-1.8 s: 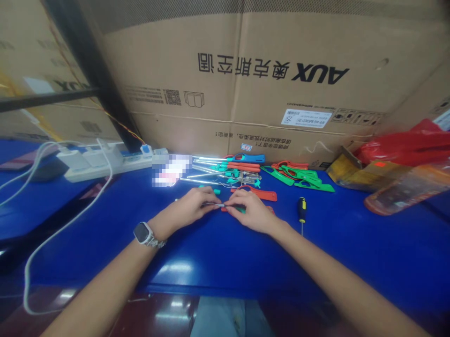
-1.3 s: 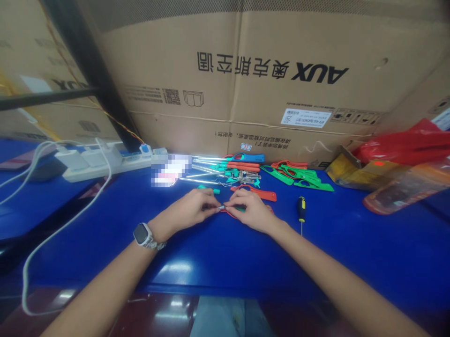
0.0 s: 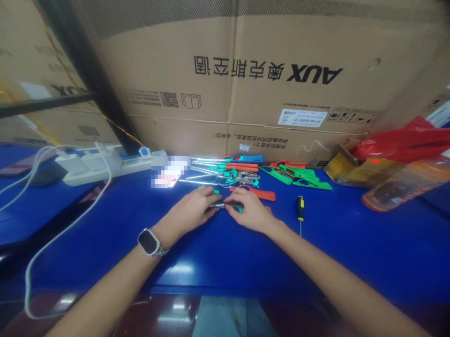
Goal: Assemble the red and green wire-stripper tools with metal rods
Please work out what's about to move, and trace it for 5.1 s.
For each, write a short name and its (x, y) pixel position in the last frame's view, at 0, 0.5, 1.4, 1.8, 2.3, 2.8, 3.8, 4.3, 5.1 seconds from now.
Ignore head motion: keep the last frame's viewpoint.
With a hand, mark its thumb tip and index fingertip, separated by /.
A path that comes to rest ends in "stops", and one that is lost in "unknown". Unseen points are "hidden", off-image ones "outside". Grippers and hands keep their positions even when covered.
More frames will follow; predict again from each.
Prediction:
red plastic handle cover: (258, 194) (258, 194) (258, 194) (258, 194) (256, 190) (261, 185) (244, 208) (244, 209) (251, 206)
left hand: (218, 208)/(222, 202) (217, 209)/(221, 206) (196, 190)/(203, 190) (207, 191)/(213, 190) (237, 182)/(239, 184) (225, 177)/(226, 177) (210, 203)/(222, 200) (222, 212)/(226, 206) (231, 208)/(231, 208)
right hand: (228, 207)/(223, 205) (228, 207)/(224, 205) (215, 194)/(215, 191) (244, 184)/(239, 184) (261, 190)/(258, 184) (262, 190)/(256, 185) (245, 217)/(236, 203) (241, 220)/(235, 208) (251, 214)/(244, 202)

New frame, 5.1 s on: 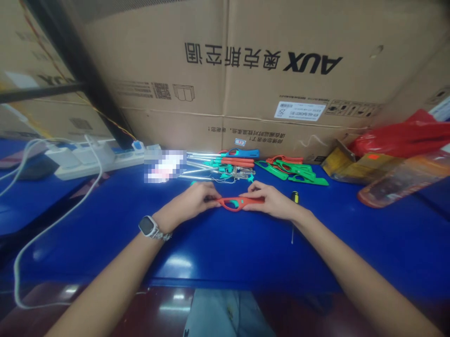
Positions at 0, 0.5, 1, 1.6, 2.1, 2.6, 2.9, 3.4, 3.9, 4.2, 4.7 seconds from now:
red tool body with metal rod: (224, 201) (226, 204) (229, 202) (231, 198) (229, 170) (228, 179) (205, 162) (206, 176) (217, 180) (218, 183) (220, 186)
red plastic handle cover: (242, 201) (243, 202) (243, 202) (243, 200) (242, 183) (233, 195) (186, 203) hidden hidden hidden hidden
small teal collar: hidden hidden hidden hidden (252, 178) (252, 178) (252, 178) (252, 176) (252, 174) (261, 170) (263, 171)
left hand: (225, 204)/(225, 203) (238, 213)/(235, 201) (234, 209)/(235, 195) (231, 202)/(235, 196) (220, 172)/(206, 158) (237, 158)/(239, 168) (217, 160)/(208, 172) (210, 179)/(209, 186) (221, 182)/(215, 188) (224, 184)/(219, 188) (226, 188)/(221, 194)
right hand: (245, 209)/(238, 198) (240, 209)/(237, 201) (242, 205)/(246, 203) (242, 206)/(241, 203) (242, 194)/(243, 193) (228, 202)/(237, 210) (232, 190)/(235, 202) (215, 182)/(214, 185) (252, 167)/(254, 171) (264, 161)/(259, 157) (262, 165)/(264, 154)

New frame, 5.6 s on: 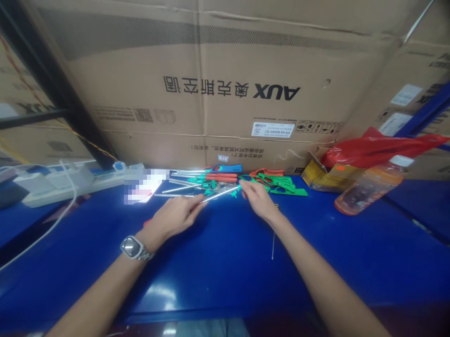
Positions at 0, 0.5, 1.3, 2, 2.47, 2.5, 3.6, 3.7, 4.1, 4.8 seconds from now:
red tool body with metal rod: (201, 202) (211, 201) (205, 206) (213, 204) (218, 199) (220, 199) (221, 195) (213, 206) (204, 222) (197, 221)
red plastic handle cover: hidden hidden hidden hidden (210, 201) (211, 200) (229, 207) (229, 208) (231, 210) (233, 213)
small teal collar: (239, 188) (215, 200) (209, 204) (220, 200) (227, 197) (228, 197) (217, 187) (207, 202) hidden hidden
left hand: (204, 204)/(200, 209) (210, 206)/(207, 209) (208, 210)/(210, 197) (212, 208)/(214, 198) (212, 208)/(207, 212) (212, 208)/(208, 212) (192, 191)/(189, 212) (194, 197)/(190, 219) (211, 203)/(201, 222) (243, 220)/(240, 210)
right hand: (239, 180)/(247, 196) (217, 188)/(226, 206) (207, 195)/(216, 210) (208, 198)/(208, 213) (228, 186)/(235, 210) (228, 186)/(236, 210) (222, 194)/(219, 199) (215, 209)/(214, 212) (202, 225)/(204, 220) (271, 218)/(277, 212)

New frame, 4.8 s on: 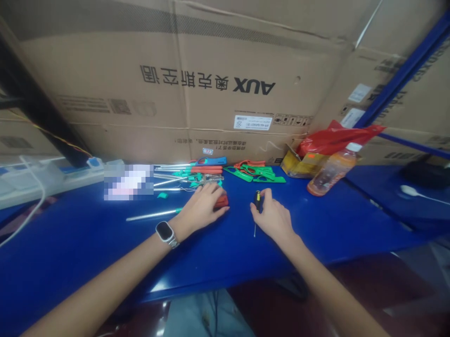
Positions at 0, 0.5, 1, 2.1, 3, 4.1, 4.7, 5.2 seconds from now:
red tool body with metal rod: (184, 211) (179, 206) (163, 210) stops
red plastic handle cover: (219, 201) (212, 200) (186, 204) (186, 204) (186, 204) (196, 203) stops
small teal collar: hidden (170, 211) hidden hidden hidden hidden (157, 211) (157, 211)
black and yellow screwdriver: (258, 206) (234, 191) (196, 158) (195, 169) (197, 168) (201, 164) (211, 167) (209, 168)
left hand: (229, 206)/(226, 198) (222, 202)/(219, 200) (175, 186)/(181, 185) (178, 188)/(179, 183) (187, 188)/(187, 190) (201, 195)/(200, 194) (207, 206)/(207, 199) (207, 206)/(206, 199)
right hand: (254, 204)/(259, 198) (229, 191)/(232, 185) (194, 164)/(202, 161) (195, 170)/(201, 169) (200, 170)/(205, 169) (199, 171)/(208, 169) (207, 174)/(214, 173) (206, 172)/(214, 172)

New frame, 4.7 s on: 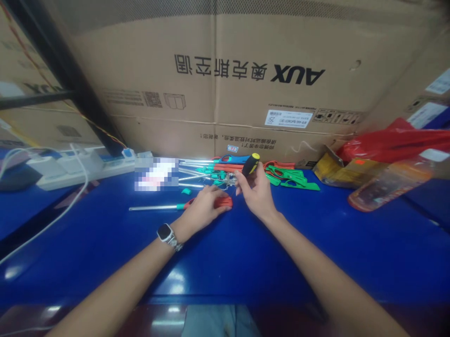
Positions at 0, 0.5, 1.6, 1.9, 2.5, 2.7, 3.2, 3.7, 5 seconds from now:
black and yellow screwdriver: (248, 169) (246, 170) (237, 170) (237, 171) (241, 172) (234, 171) stops
left hand: (230, 207)/(229, 200) (229, 207)/(229, 200) (233, 188)/(231, 190) (234, 189)/(235, 193) (234, 190)/(238, 190) (233, 190)/(236, 190) (233, 191)/(239, 192) (226, 207)/(230, 202) (226, 207)/(227, 202)
right hand: (236, 174)/(243, 174) (234, 172)/(242, 172) (225, 176)/(235, 178) (231, 178)/(228, 174) (230, 178)/(227, 173) (229, 180)/(227, 178) (231, 179)/(224, 174) (223, 174)/(228, 169) (221, 172)/(229, 175)

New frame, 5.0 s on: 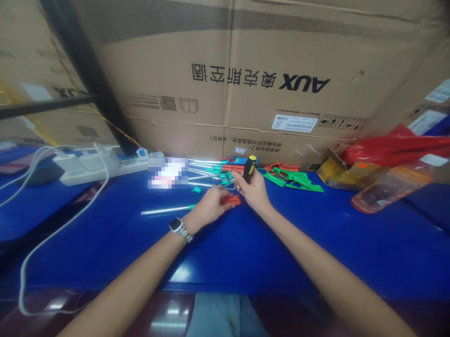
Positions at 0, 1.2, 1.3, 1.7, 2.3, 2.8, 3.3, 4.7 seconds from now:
red tool body with metal rod: (198, 206) (196, 207) (195, 206) (196, 206) (213, 203) (223, 165) (222, 160) (224, 161)
red plastic handle cover: (229, 200) (228, 200) (227, 199) (228, 200) (230, 203) (243, 167) (236, 161) (237, 162)
small teal collar: (192, 207) (191, 208) (190, 207) (190, 207) hidden hidden (219, 160) (220, 162)
black and yellow screwdriver: (248, 170) (246, 172) (246, 171) (255, 170) (274, 209) stops
left hand: (234, 205)/(235, 201) (233, 204)/(234, 198) (233, 203)/(234, 199) (233, 204)/(234, 197) (224, 206)/(226, 200) (216, 167)/(223, 166) (214, 159)/(221, 159) (276, 173)/(282, 172)
right hand: (232, 171)/(238, 175) (232, 178)/(241, 178) (232, 178)/(240, 178) (247, 174)/(254, 184) (240, 204)/(245, 193) (251, 173)/(246, 164) (247, 166)/(240, 158) (298, 183)/(294, 174)

